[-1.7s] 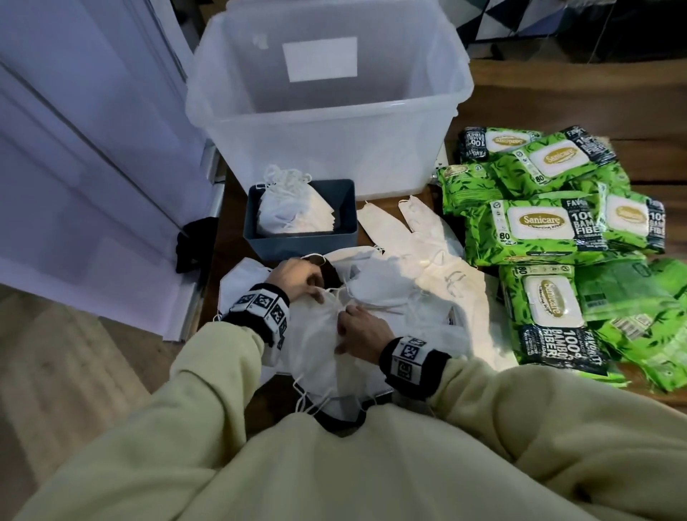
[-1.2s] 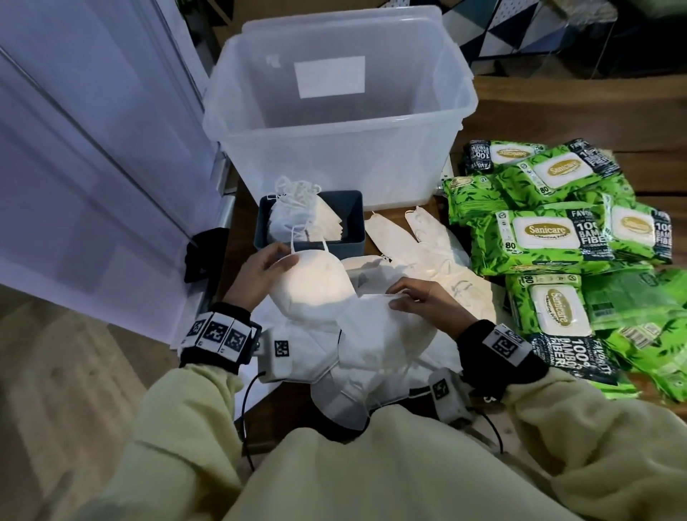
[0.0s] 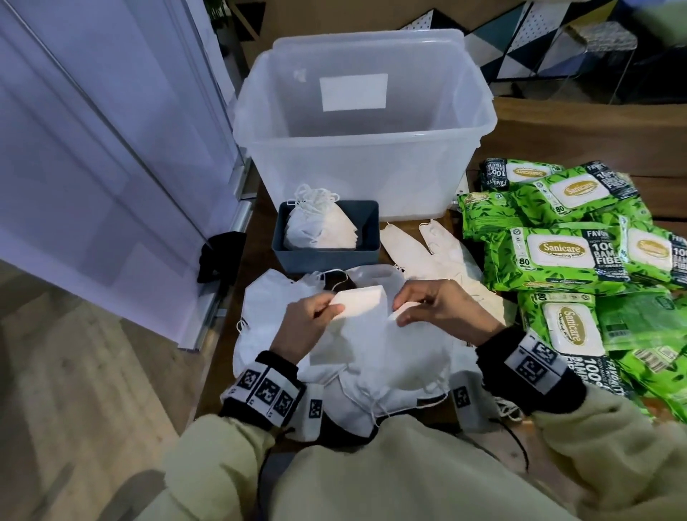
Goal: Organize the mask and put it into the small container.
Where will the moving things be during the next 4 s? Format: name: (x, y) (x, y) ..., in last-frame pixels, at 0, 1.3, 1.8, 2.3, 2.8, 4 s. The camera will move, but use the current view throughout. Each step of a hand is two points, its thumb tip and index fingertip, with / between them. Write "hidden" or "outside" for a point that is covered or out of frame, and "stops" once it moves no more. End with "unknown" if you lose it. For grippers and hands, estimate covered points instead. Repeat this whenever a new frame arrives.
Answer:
stack of white folded masks: (346, 322) (276, 383) (244, 364) (232, 357) (270, 323) (239, 323)
white folded mask: (273, 303) (273, 303) (273, 308) (282, 302) (331, 290) hidden
left hand: (340, 301)/(338, 304) (254, 372)/(257, 358) (222, 362)/(227, 349) (208, 353)/(210, 346) (248, 321)/(249, 308) (209, 320)/(215, 310)
right hand: (396, 322)/(397, 313) (275, 295)/(258, 278) (278, 290)/(263, 271) (277, 283)/(270, 275) (324, 265)/(310, 256) (299, 280)/(301, 276)

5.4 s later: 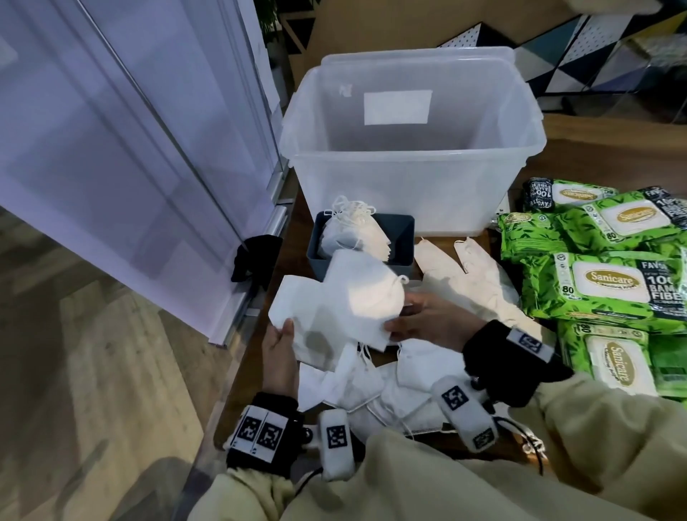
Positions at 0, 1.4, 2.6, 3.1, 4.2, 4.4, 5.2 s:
stack of white folded masks: (306, 320) (264, 311) (299, 322) (314, 328) (233, 311) (241, 319) (293, 326)
white folded mask: hidden (352, 377) (361, 322) (324, 323) hidden hidden hidden
white folded mask: hidden hidden hidden hidden (311, 347) (319, 337) (341, 347)
left hand: (290, 317)/(297, 308) (246, 311)/(241, 298) (284, 318)/(286, 305) (280, 313)/(293, 313) (217, 308)/(219, 301) (227, 314)/(228, 309) (291, 314)/(289, 310)
right hand: (385, 326)/(374, 309) (355, 378)/(376, 343) (362, 293)/(364, 288) (316, 281)/(322, 275) (321, 340)/(337, 309) (328, 327)/(335, 308) (330, 324)/(333, 320)

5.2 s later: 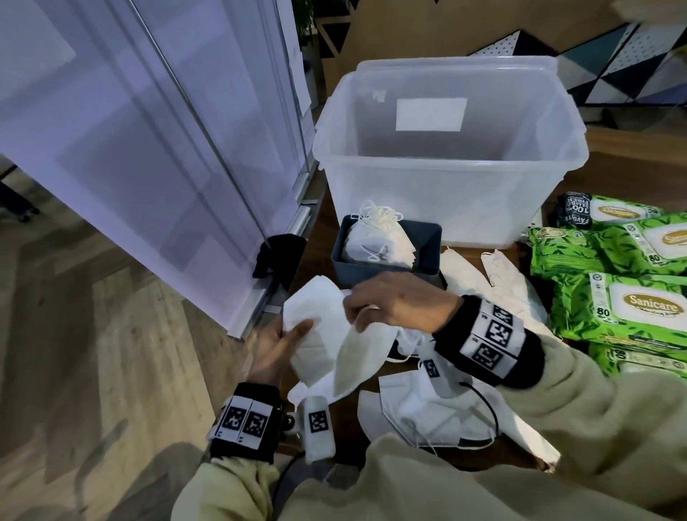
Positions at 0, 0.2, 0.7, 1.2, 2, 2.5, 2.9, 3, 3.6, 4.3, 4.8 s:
stack of white folded masks: (316, 328) (331, 344) (334, 349) (327, 334) (263, 302) (248, 304) (238, 319) (233, 324) (260, 320) (277, 321) (324, 313)
white folded mask: (363, 352) (352, 350) (347, 351) hidden hidden hidden hidden hidden hidden hidden hidden
white folded mask: hidden hidden hidden hidden (336, 354) (325, 356) (346, 325) (371, 314) (364, 338) (396, 304) (371, 306)
left hand: (314, 315)/(312, 311) (318, 330)/(332, 327) (333, 318)/(335, 309) (315, 321)/(311, 304) (246, 298)/(246, 285) (230, 303)/(229, 289) (221, 316)/(219, 304) (217, 319)/(216, 308) (244, 315)/(242, 303) (266, 314)/(263, 306) (322, 310)/(316, 296)
right hand: (353, 328)/(357, 324) (327, 322)/(319, 309) (316, 318)/(308, 294) (356, 339)/(347, 308) (348, 306)/(343, 285) (327, 348)/(324, 316) (353, 320)/(355, 312) (379, 305)/(379, 302) (345, 329)/(330, 321) (395, 293)/(406, 286) (373, 296)/(383, 262)

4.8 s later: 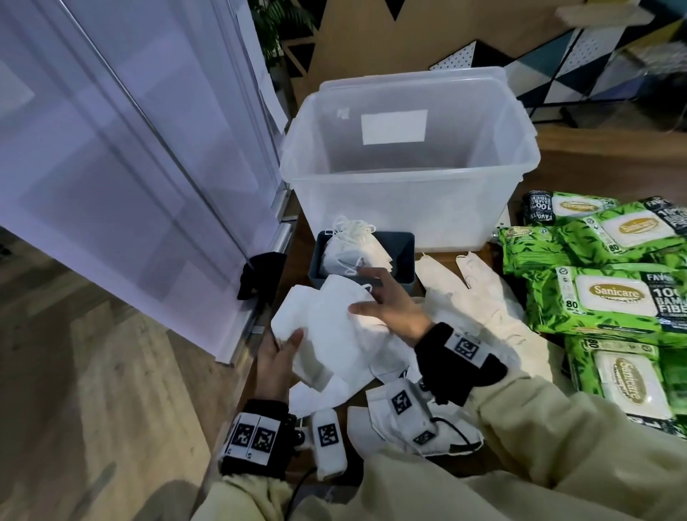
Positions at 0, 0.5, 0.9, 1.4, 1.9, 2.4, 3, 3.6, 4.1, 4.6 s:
stack of white folded masks: (304, 333) (314, 330) (302, 336) (307, 333) (301, 335) (308, 324) (283, 333) (283, 338) (312, 344) (307, 342)
white folded mask: (346, 322) (321, 328) hidden hidden hidden hidden hidden hidden hidden hidden
white folded mask: hidden hidden hidden hidden hidden (403, 425) (403, 412) (382, 344) (402, 315) (436, 329)
left hand: (301, 330)/(294, 316) (301, 325)/(299, 313) (290, 325)/(275, 314) (297, 322)/(285, 313) (291, 324)/(278, 314) (299, 318)/(289, 306) (274, 327)/(265, 315) (275, 333)/(266, 322) (302, 335)/(298, 326) (299, 334)/(290, 324)
right hand: (350, 311)/(357, 276) (317, 307)/(324, 274) (348, 309)/(350, 280) (335, 314)/(315, 335) (335, 321)/(329, 314) (359, 305)/(356, 296) (381, 399)/(381, 374) (398, 320)/(399, 315) (408, 292)/(412, 290) (449, 305)/(440, 324)

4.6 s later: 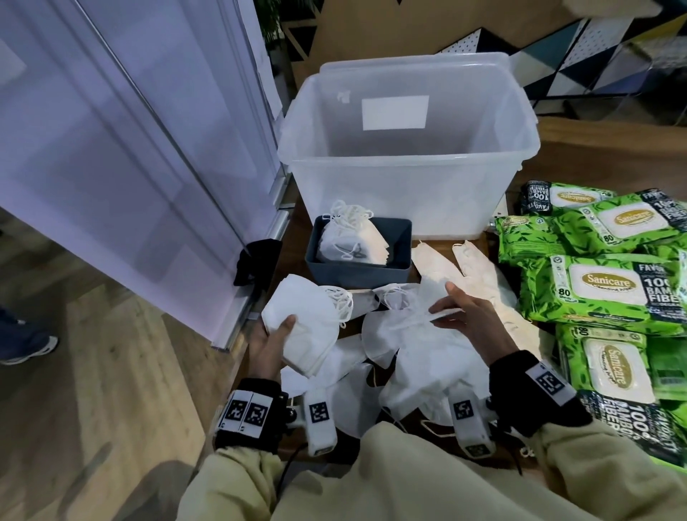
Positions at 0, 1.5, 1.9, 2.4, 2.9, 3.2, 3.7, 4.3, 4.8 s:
stack of white folded masks: (302, 323) (319, 296) (347, 304) (339, 308) (338, 318) (325, 316) (244, 308) (247, 315) (254, 322)
left hand: (294, 315)/(285, 305) (310, 295)/(303, 289) (337, 301)/(332, 293) (332, 301)/(318, 289) (331, 311)/(326, 299) (320, 311)/(317, 300) (238, 304)/(234, 294) (243, 311)/(239, 301) (248, 318)/(245, 310)
right hand: (444, 290)/(434, 308) (367, 317)/(362, 313) (362, 301)/(354, 301) (366, 301)/(363, 293) (371, 299)/(377, 285) (379, 305)/(384, 283) (427, 341)/(419, 320) (445, 370)/(420, 332) (466, 456)/(445, 411)

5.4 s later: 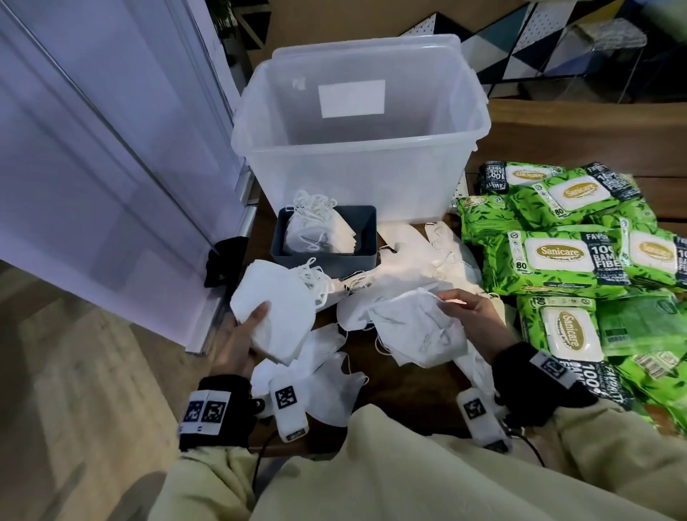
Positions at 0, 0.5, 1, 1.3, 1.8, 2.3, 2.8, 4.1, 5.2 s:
stack of white folded masks: (274, 309) (305, 315) (321, 317) (331, 314) (319, 310) (333, 315) (319, 310) (319, 301) (317, 247)
white folded mask: (419, 325) (417, 325) (379, 304) (351, 307) hidden hidden hidden hidden hidden
left hand: (268, 302)/(264, 294) (301, 306)/(298, 297) (322, 307)/(317, 295) (319, 294)/(319, 292) (313, 300)/(301, 291) (331, 304)/(319, 292) (320, 303)/(310, 292) (318, 291)/(307, 283) (316, 240)/(314, 244)
right hand: (438, 306)/(436, 302) (440, 325)/(440, 314) (407, 313)/(398, 310) (390, 303)/(359, 306) (370, 303)/(347, 304) (339, 314)/(345, 276) (347, 307)/(347, 292) (374, 283)/(383, 253) (324, 282)/(325, 256)

